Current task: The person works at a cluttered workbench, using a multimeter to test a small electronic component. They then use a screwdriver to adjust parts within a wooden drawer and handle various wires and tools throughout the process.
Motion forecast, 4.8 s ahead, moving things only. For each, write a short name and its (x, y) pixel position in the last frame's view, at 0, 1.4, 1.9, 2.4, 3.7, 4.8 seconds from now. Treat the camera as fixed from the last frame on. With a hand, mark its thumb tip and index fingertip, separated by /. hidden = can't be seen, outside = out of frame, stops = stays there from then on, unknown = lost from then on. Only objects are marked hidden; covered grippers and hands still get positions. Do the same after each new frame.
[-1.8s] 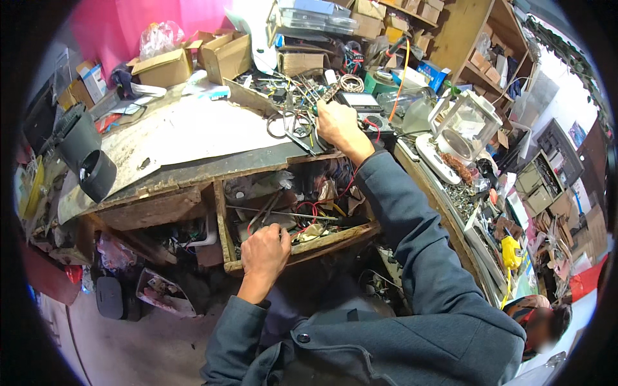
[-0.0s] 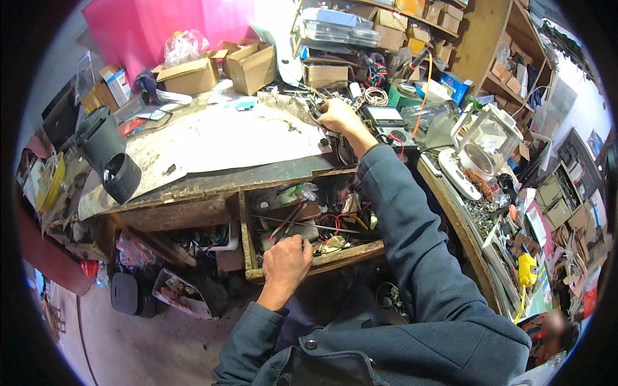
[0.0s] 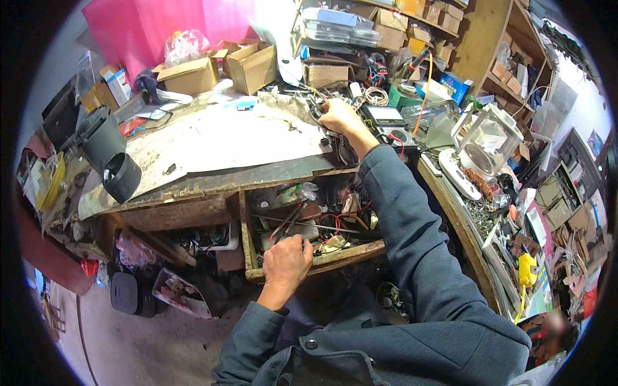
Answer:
stained flat sheet of card: (288, 108) (283, 109) (287, 112) (274, 116) (281, 110) (281, 110)
thin dark metal rod tool: hidden hidden hidden hidden (298, 78) (309, 85)
right hand: (322, 121)/(322, 116) (312, 98)/(316, 94) (305, 111)/(303, 106) (298, 130)/(294, 123) (314, 93)/(309, 91) (336, 115)/(338, 112)

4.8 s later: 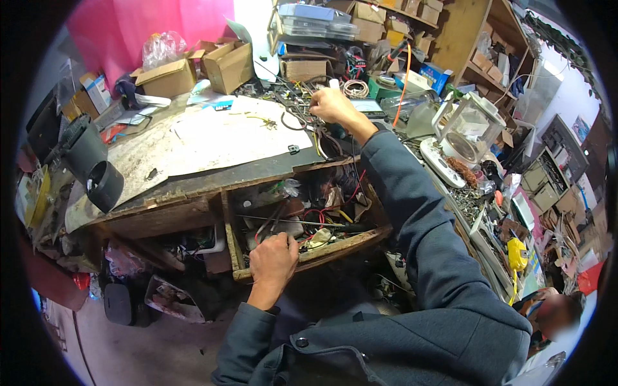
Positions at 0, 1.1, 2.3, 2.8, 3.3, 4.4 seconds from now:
long screwdriver with black and yellow handle: (319, 225) (319, 225) (319, 225) (319, 225) (311, 225) (335, 148)
crumpled cream tissue: (319, 238) (319, 238) (319, 238) (319, 238) hidden (345, 202)
metal pliers: (324, 142) (324, 142) (303, 133) (321, 139) stops
right hand: (313, 110)/(314, 107) (334, 138)/(336, 137) (295, 147)/(295, 147) (329, 109)/(331, 108) (322, 225)/(323, 219) (366, 170)/(357, 144)

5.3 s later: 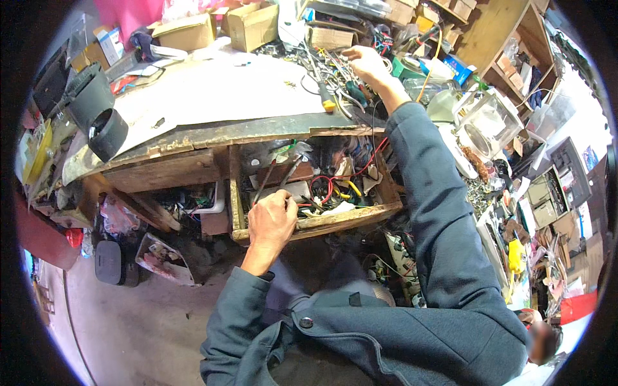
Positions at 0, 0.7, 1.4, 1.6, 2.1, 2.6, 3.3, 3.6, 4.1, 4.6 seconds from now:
red multimeter test lead: (323, 188) (323, 188) (319, 189) (319, 189) (306, 198) (324, 190) stops
crumpled cream tissue: (340, 208) hidden hidden (323, 203) (323, 199) (281, 199) (208, 276) (233, 297) (243, 288) (247, 264)
left hand: (292, 199)/(288, 197) (280, 190)/(281, 184) (270, 187)/(272, 179) (270, 187)/(272, 179) (262, 188)/(265, 178) (277, 183)/(282, 169) (201, 270)/(206, 263) (229, 292)/(231, 289) (236, 283)/(241, 279) (244, 272)/(250, 262)
right hand: (353, 62)/(344, 51) (322, 204)/(325, 196) (337, 183)/(333, 175) (342, 206)/(327, 192) (334, 193)/(332, 187) (278, 196)/(280, 187) (364, 177)/(363, 173) (330, 203)/(337, 197) (350, 180)/(352, 181) (258, 281)/(255, 274)

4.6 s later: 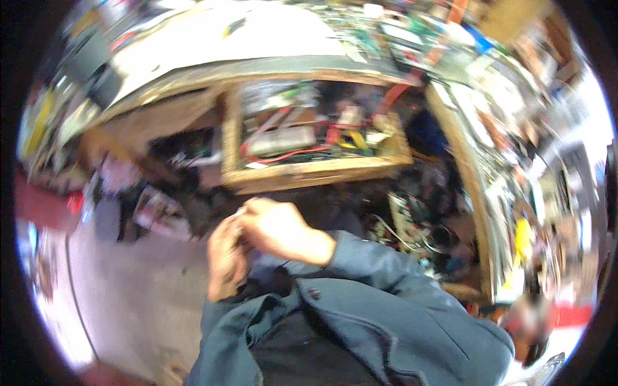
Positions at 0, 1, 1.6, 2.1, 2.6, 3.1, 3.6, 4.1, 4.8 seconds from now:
red multimeter test lead: (327, 141) (327, 141) (327, 141) (327, 141) (327, 141) (354, 128) (294, 139) (388, 35) (360, 35)
black multimeter test lead: (292, 119) (292, 119) (292, 119) (292, 119) (292, 119) (317, 92) (353, 55) (403, 12) (387, 24)
crumpled cream tissue: (239, 211) (220, 248) (211, 241) (156, 215) hidden hidden hidden hidden hidden
left hand: (236, 221)/(243, 211) (213, 244)/(219, 243) (205, 237)/(211, 240) (150, 212)/(154, 215) (199, 177)/(199, 170) (247, 124)/(237, 107) (232, 128)/(220, 113) (232, 132)/(232, 122) (248, 133)/(252, 130)
right hand: (250, 230)/(248, 223) (226, 177)/(230, 171) (230, 183)/(234, 174) (232, 183)/(237, 175) (225, 187)/(231, 176) (280, 129)/(279, 125) (300, 112)/(303, 105) outside/(410, 4) outside

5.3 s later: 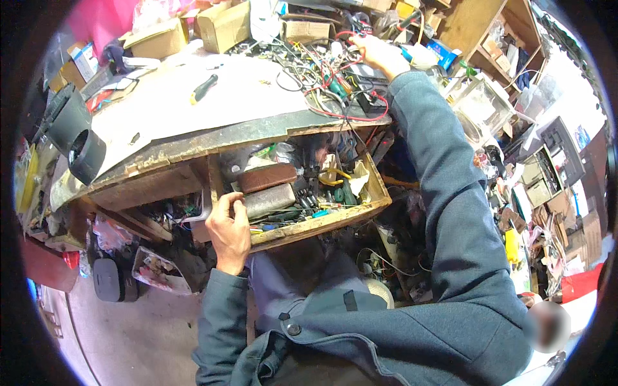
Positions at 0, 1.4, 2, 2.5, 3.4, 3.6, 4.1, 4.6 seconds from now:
red multimeter test lead: (323, 92) (347, 102) (333, 163) (338, 200) (330, 182) (336, 185) (369, 204) (337, 171)
black multimeter test lead: (343, 92) (422, 150) stops
left hand: (238, 202)/(239, 197) (249, 197)/(248, 191) (312, 184)/(315, 179) (326, 183)/(324, 177) (320, 265)/(323, 259) (319, 280)/(318, 274) (320, 219)/(312, 188) (310, 168)/(313, 162)
right hand: (361, 49)/(352, 42) (358, 72)/(353, 51) (341, 149)/(338, 133) (328, 162)/(321, 161) (345, 122)/(342, 117) (350, 125)/(348, 120) (344, 180)/(334, 165) (345, 176)/(344, 165)

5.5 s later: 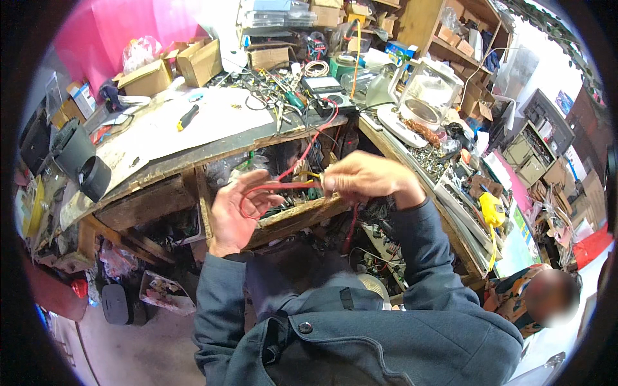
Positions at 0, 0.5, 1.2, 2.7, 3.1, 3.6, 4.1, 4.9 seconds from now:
red multimeter test lead: (280, 185) (291, 104) (293, 162) (291, 135) (282, 135) (277, 138) (275, 133) (292, 101)
black multimeter test lead: (281, 116) (306, 85) (305, 156) (309, 117) (298, 115) stops
left hand: (245, 189)/(265, 174) (275, 215)/(268, 185) (263, 214)/(263, 209) (266, 215)/(264, 214) stops
right hand: (326, 182)/(333, 193) outside (298, 128)/(293, 125) (313, 62)/(316, 57) (314, 90)/(314, 88) (315, 114)/(314, 112) (292, 128)/(294, 123) (259, 153)/(256, 144)

